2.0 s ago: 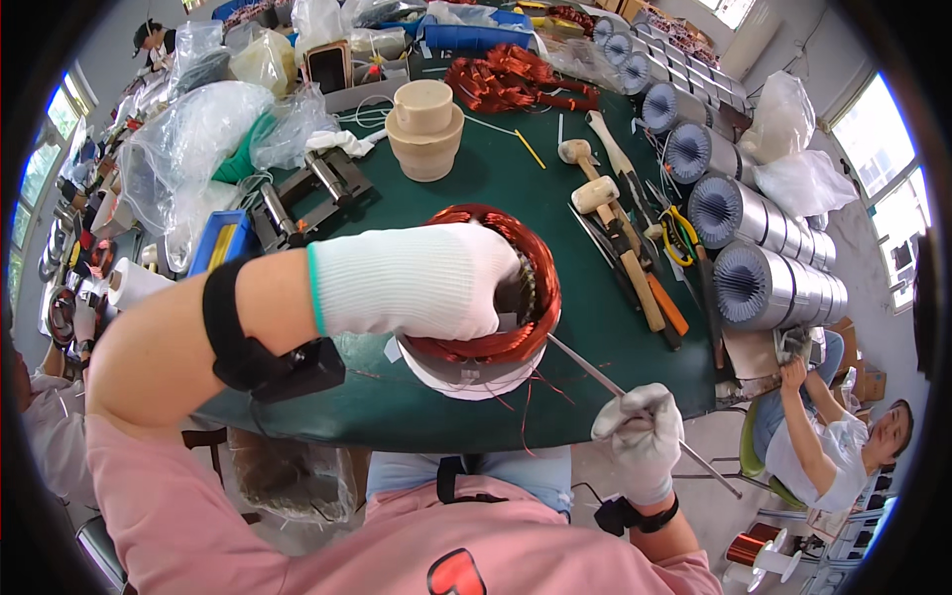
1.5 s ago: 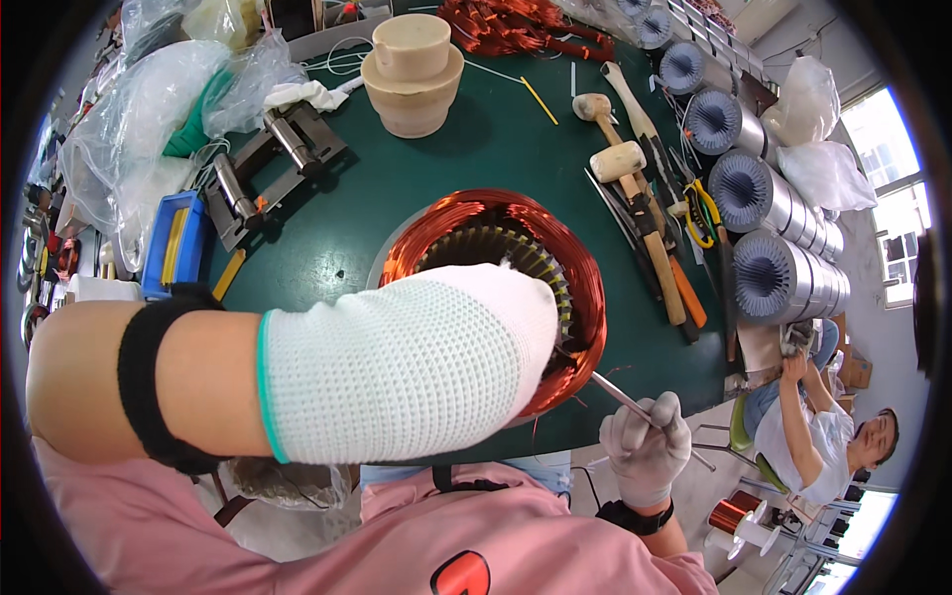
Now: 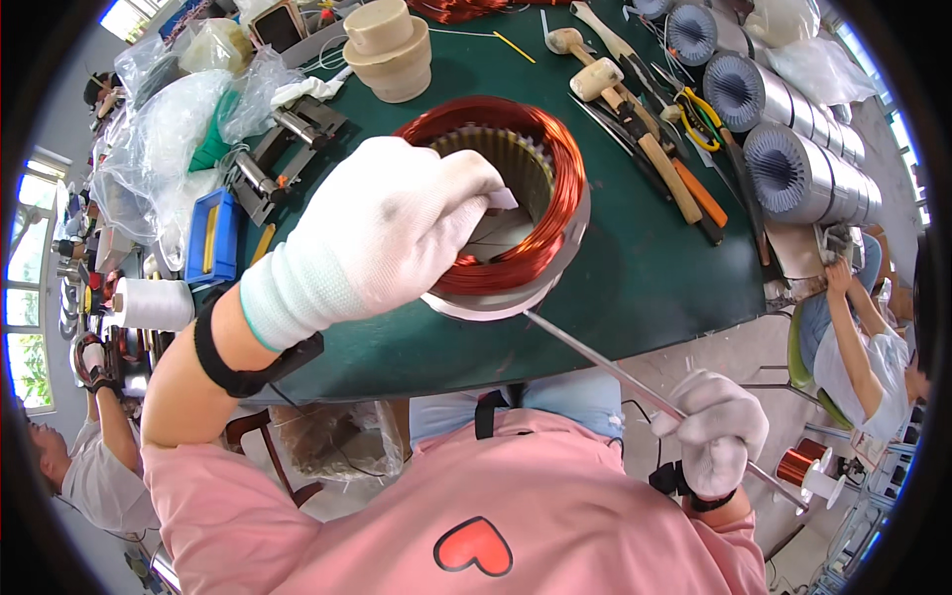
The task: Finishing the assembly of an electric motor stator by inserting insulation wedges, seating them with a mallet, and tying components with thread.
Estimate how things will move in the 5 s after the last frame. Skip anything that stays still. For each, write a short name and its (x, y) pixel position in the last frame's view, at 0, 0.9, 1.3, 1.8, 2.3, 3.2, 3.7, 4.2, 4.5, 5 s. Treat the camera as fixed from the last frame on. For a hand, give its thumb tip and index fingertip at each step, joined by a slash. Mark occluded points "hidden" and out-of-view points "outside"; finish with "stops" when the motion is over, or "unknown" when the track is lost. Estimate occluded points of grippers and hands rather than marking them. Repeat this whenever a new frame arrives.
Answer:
stator with copper windings: (498, 208) (492, 170) (496, 177) (488, 170) (518, 195) (495, 172) (472, 163) (474, 167) (484, 177) (471, 183)
long thin metal rod: (669, 409) (672, 269) (670, 262) (672, 221) (773, 282) (654, 292) (610, 276) (619, 292) (662, 194) (737, 325)
small white insulation paper: (501, 198) hidden hidden hidden (547, 170) hidden hidden hidden hidden hidden
left hand: (461, 204)/(486, 206) (514, 211)/(496, 208) (505, 241)/(493, 222) (537, 219)/(526, 214) (492, 165)/(517, 162) (483, 146)/(490, 147) (499, 236)/(511, 222) (482, 236)/(491, 218) (479, 222)/(494, 210) (310, 228)/(309, 163)
right hand: (723, 447)/(676, 435) (721, 293)/(703, 316) (726, 286)/(706, 315) (745, 279)/(717, 318) (831, 299)/(794, 320) (706, 343)/(661, 349) (687, 334)/(650, 349) (646, 377)/(638, 372) (698, 323)/(686, 329) (734, 301)/(713, 288)

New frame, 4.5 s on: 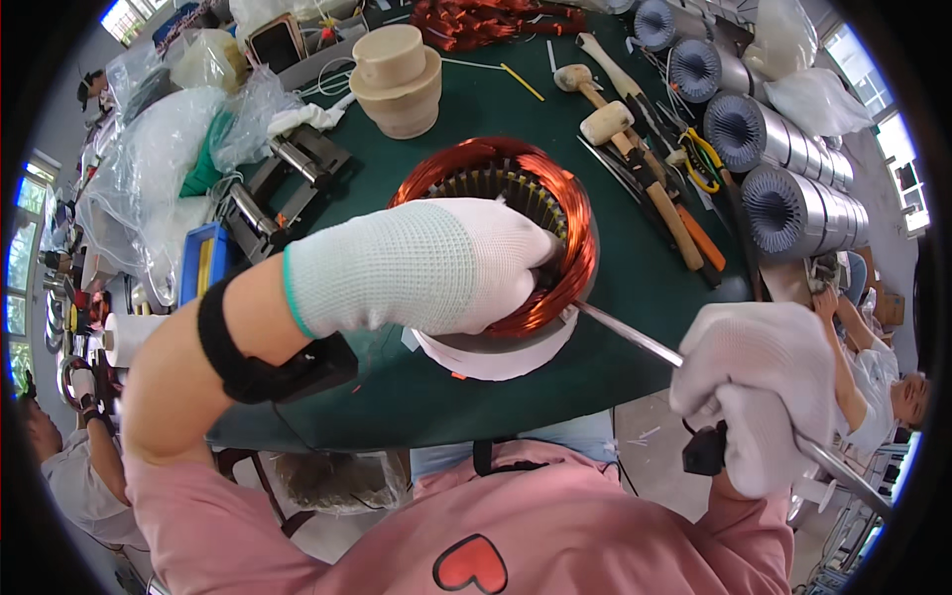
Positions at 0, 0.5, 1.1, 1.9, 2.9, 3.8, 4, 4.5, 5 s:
stator with copper windings: (498, 245) (491, 259) (491, 246) (497, 254) (504, 249) (666, 282) (666, 282) (591, 272) (550, 305)
long thin metal rod: (721, 384) (727, 368) (604, 165) stops
mallet with black-taped handle: (644, 178) (644, 178) (644, 178) (634, 177) (727, 230) (770, 353) (715, 330) (608, 301) (732, 252)
flat stick wrapped in black tape: (742, 238) (742, 238) (742, 238) (742, 238) (735, 241) outside (550, 13) (549, 43) (548, 38)
left hand: (494, 291)/(508, 279) (327, 308)/(324, 243) (502, 331)/(503, 308) (501, 327)/(507, 305) (499, 319)/(497, 292) outside/(655, 36) outside/(665, 15) (656, 109)/(639, 92) (664, 168)/(624, 103)
right hand: (709, 410)/(696, 407) (725, 341)/(705, 330) (613, 339)/(585, 330) (662, 237)/(667, 203) (729, 272)/(744, 264) (751, 367)/(695, 334) (694, 358)/(665, 348) (570, 343)/(568, 287) (724, 260)/(692, 251)

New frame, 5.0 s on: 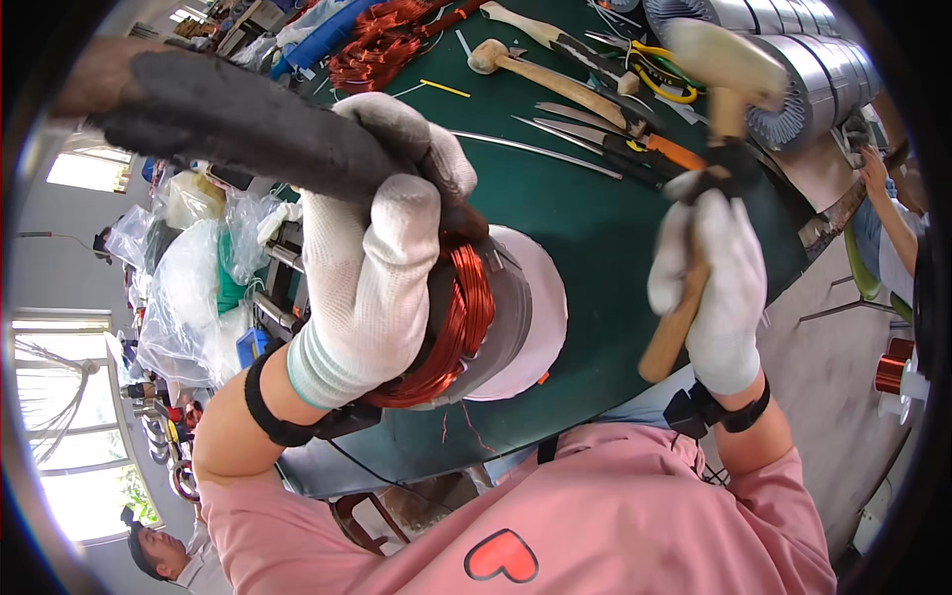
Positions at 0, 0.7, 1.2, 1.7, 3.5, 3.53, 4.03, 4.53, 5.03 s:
mallet with black-taped handle: (714, 186) (707, 199) (586, 329) (638, 293) (590, 348) (587, 348) (698, 267) (629, 292) (655, 304)
flat stick wrapped in black tape: (283, 141) (280, 175) (266, 250) (312, 137) (405, 309) (389, 323) (330, 191) (333, 187) (421, 172)
left hand: (427, 198)/(413, 118) (377, 197)/(377, 137) (460, 359)/(435, 198) (477, 212)/(465, 174) (477, 467)/(539, 248) (489, 451)/(529, 238) (544, 283)/(484, 166) (478, 259)/(459, 143) (554, 306)/(528, 150)
right hand: (712, 198)/(672, 199) (710, 212)/(666, 224) (582, 378)/(565, 369) (626, 318)/(606, 331) (577, 425)/(561, 401) (580, 415)/(562, 388) (698, 291)/(662, 306) (647, 323)/(630, 348) (674, 337)/(635, 350)

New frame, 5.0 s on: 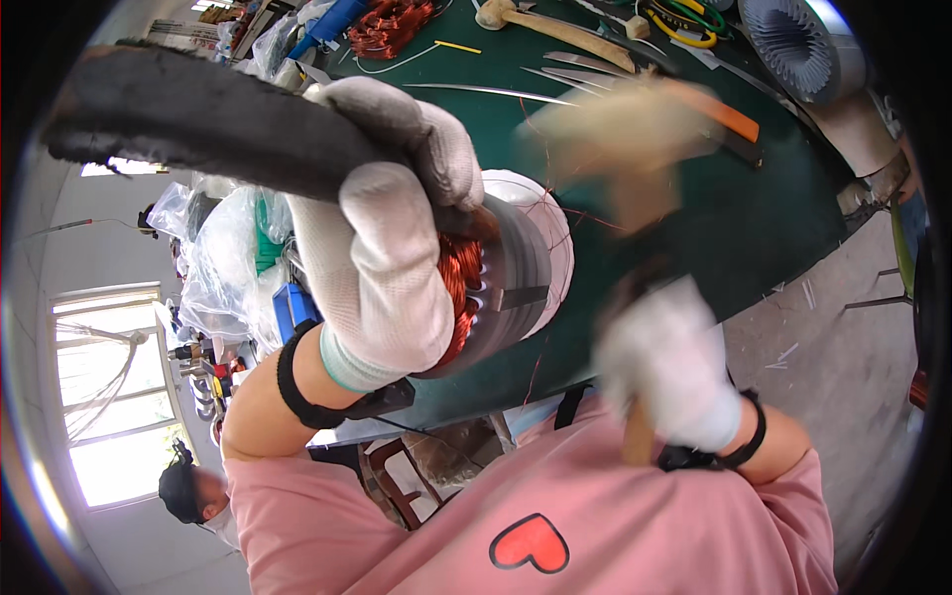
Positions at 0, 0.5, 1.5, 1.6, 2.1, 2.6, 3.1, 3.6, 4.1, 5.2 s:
stator with copper windings: (483, 283) (445, 261) (479, 278) (479, 278) (479, 278) (479, 278) (479, 278) (442, 235) (448, 237) (469, 227)
mallet with black-taped handle: (644, 253) (647, 268) (596, 270) (615, 259) (714, 289) (601, 287) (758, 259) (617, 49) (571, 92) (571, 92)
flat stick wrapped in black tape: (268, 141) (278, 108) (280, 157) (279, 178) (284, 148) (303, 107) (690, 276) (698, 195) (694, 107) (694, 107)
left hand: (353, 226)/(405, 94) (246, 103)/(309, 55) (286, 231)/(383, 74) (285, 243)/(376, 83) (332, 448)/(467, 179) (408, 355)/(487, 144) (609, 411)/(587, 346) (461, 300)/(455, 265) (453, 392)/(438, 366) (367, 339)/(349, 333)
right hand: (662, 290)/(622, 303) (597, 309)/(582, 271) (646, 299)/(617, 274) (608, 320)/(591, 284) (679, 318)/(637, 329) (582, 342)/(567, 357) (713, 349)/(713, 295) (604, 93)/(577, 17) (544, 275)/(453, 221) (470, 353)/(404, 323)

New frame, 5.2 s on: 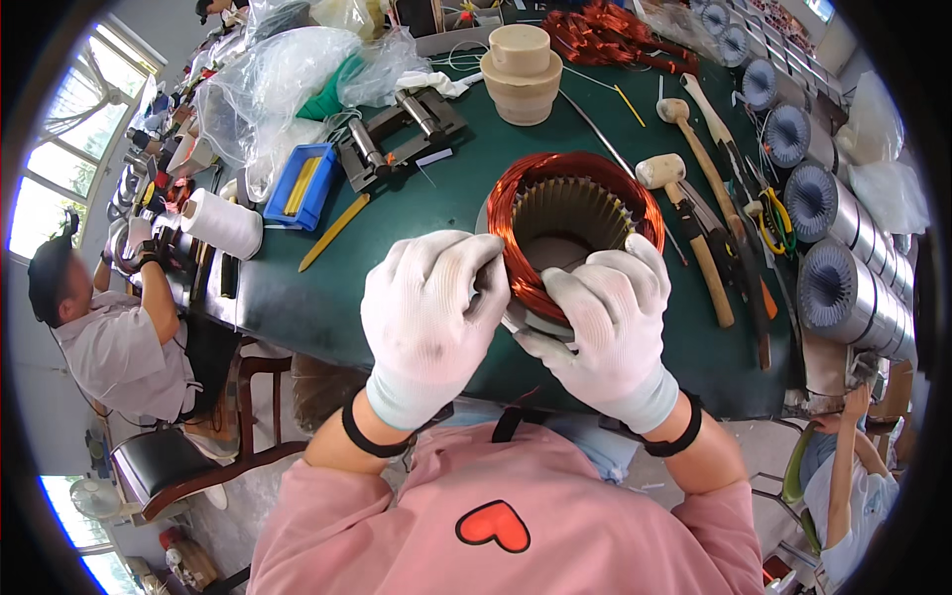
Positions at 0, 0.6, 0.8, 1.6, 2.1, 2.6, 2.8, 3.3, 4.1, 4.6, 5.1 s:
stator with copper windings: (573, 238) (563, 245) (552, 260) (563, 259) (569, 245) stops
stack of white insulation papers: hidden hidden hidden hidden hidden hidden hidden hidden hidden (381, 61) (429, 193)
left hand: (477, 262)/(486, 245) (347, 271)/(341, 266) (293, 276)/(294, 274) (568, 183)/(582, 172) (565, 169)/(571, 135) (440, 167)/(429, 130) (400, 115)/(390, 93) (401, 81)/(412, 80) (400, 73)/(397, 65) (375, 64)/(373, 68) (427, 213)/(425, 178)
right hand: (538, 336)/(546, 277) (586, 341)/(607, 289) (677, 275)/(670, 255) (693, 353)/(687, 338) (657, 367)/(655, 346) (664, 369)/(659, 352) (671, 372)/(664, 354) (672, 377)/(669, 361) (655, 381)/(668, 353) (666, 379)/(664, 361) (664, 364)/(658, 347)

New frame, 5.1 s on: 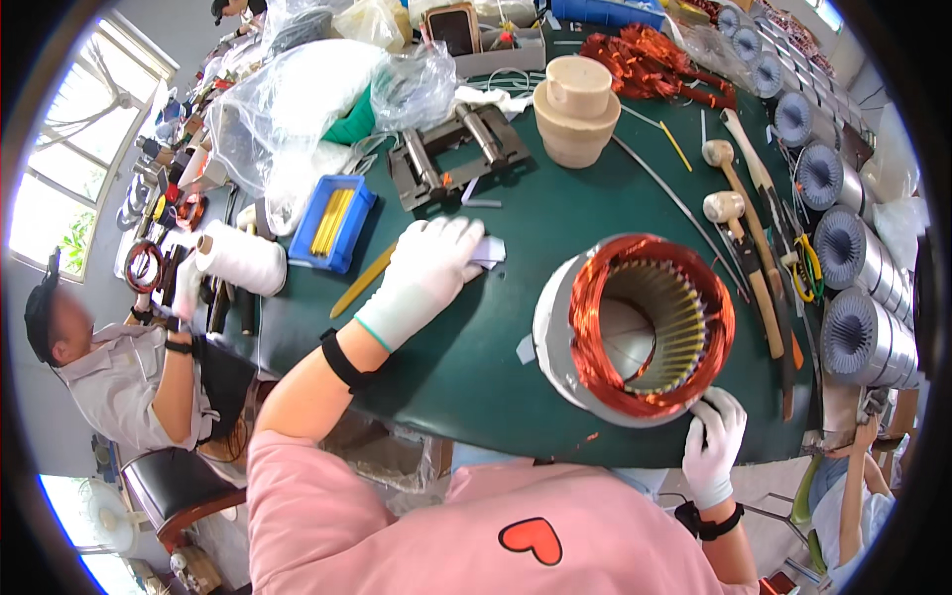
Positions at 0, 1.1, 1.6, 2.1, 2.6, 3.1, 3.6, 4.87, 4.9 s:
stator with copper windings: (640, 327) (640, 327) (640, 327) (640, 327) (640, 327) (639, 333) (620, 328) (631, 322) (630, 321)
stack of white insulation papers: (486, 251) (588, 216) (714, 265) (730, 270) (730, 270) hidden hidden hidden hidden
single white insulation paper: hidden hidden hidden (753, 173) (606, 208) (504, 272) (544, 234) (602, 205) (602, 205)
left hand: (478, 266)/(477, 230) (563, 225)/(572, 211) (691, 259)/(704, 254) (754, 162)/(749, 158) (600, 224)/(611, 211) (495, 274)/(493, 254) (549, 239)/(532, 199) (586, 201)/(578, 195) (586, 206)/(576, 200)
right hand: (700, 421)/(697, 405) (722, 404)/(728, 372) (755, 307)/(760, 277) (809, 237)/(768, 201) (820, 268)/(796, 269) (665, 261)/(632, 225) (632, 231)/(633, 215) (665, 209)/(653, 211) (663, 209)/(652, 212)

